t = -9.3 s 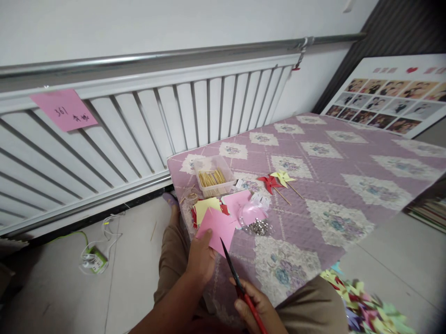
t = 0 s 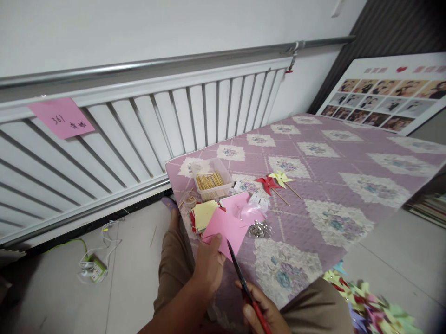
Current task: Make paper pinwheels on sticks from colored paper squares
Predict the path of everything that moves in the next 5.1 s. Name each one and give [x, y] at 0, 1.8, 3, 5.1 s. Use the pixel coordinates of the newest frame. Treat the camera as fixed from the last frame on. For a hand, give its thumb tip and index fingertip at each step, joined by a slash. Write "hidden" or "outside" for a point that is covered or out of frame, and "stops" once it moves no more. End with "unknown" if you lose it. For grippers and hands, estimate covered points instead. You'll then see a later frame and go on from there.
red-handled scissors: [246, 290] [261, 281] [279, 267] [243, 285]
right hand: [243, 303]/[233, 283] [256, 291]/[250, 269] [275, 271]/[262, 251] [239, 294]/[230, 278]

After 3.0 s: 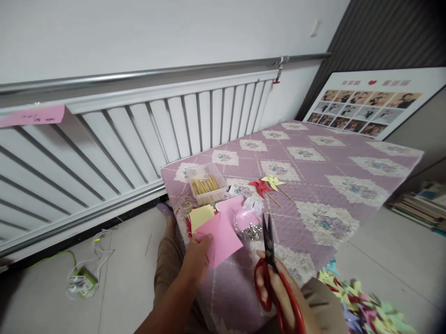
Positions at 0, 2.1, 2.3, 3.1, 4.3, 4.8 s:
pink paper square: [219, 238] hidden [219, 232] hidden [223, 264] [225, 266]
red-handled scissors: [272, 267] [239, 288] [238, 288] [238, 296] [270, 269] [270, 269]
right hand: [267, 270]/[255, 253] [235, 297]/[226, 282] [234, 297]/[226, 282] [234, 318]/[223, 284] [244, 271]/[243, 276] [241, 279]/[243, 284]

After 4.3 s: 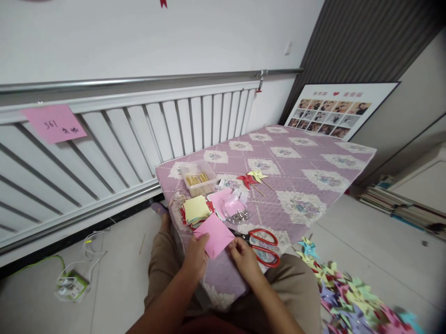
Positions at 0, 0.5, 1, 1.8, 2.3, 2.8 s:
pink paper square: [214, 236] [215, 237] [217, 234] [221, 237] stops
left hand: [212, 233]/[210, 229] [213, 235]/[211, 232] [214, 232]/[213, 231] [221, 240]/[219, 238] [222, 239]/[223, 237] unknown
right hand: [232, 243]/[231, 248] [230, 250]/[231, 254] [228, 250]/[227, 244] [226, 255]/[220, 250] stops

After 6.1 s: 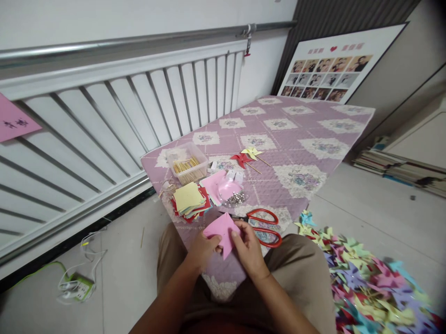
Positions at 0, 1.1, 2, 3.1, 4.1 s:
pink paper square: [223, 233] [221, 243] [221, 241] [222, 242] [215, 243]
left hand: [221, 237]/[223, 237] [216, 246]/[219, 241] [215, 248]/[218, 245] [217, 245]/[219, 242] [214, 241]/[215, 239]
right hand: [233, 229]/[234, 224] [218, 243]/[218, 241] [218, 241]/[217, 237] [218, 240]/[216, 237] [228, 241]/[232, 231]

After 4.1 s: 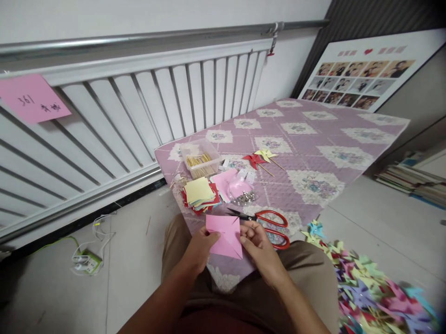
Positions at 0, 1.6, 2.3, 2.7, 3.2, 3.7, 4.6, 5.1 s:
pink paper square: [224, 236] [230, 238] [231, 239] [231, 240] [232, 243] [232, 246] [228, 234] [227, 235]
left hand: [224, 234]/[224, 232] [227, 241]/[227, 242] [230, 242]/[230, 242] [228, 242]/[229, 245] [226, 243]/[226, 247] [224, 247]/[225, 250] [230, 241]/[227, 235] [224, 235]/[223, 236]
right hand: [238, 234]/[242, 227] [232, 250]/[235, 257] [234, 247]/[240, 257] [233, 247]/[240, 258] [239, 240]/[233, 233] [226, 247]/[224, 244] [225, 234]/[225, 230] [223, 236]/[223, 231]

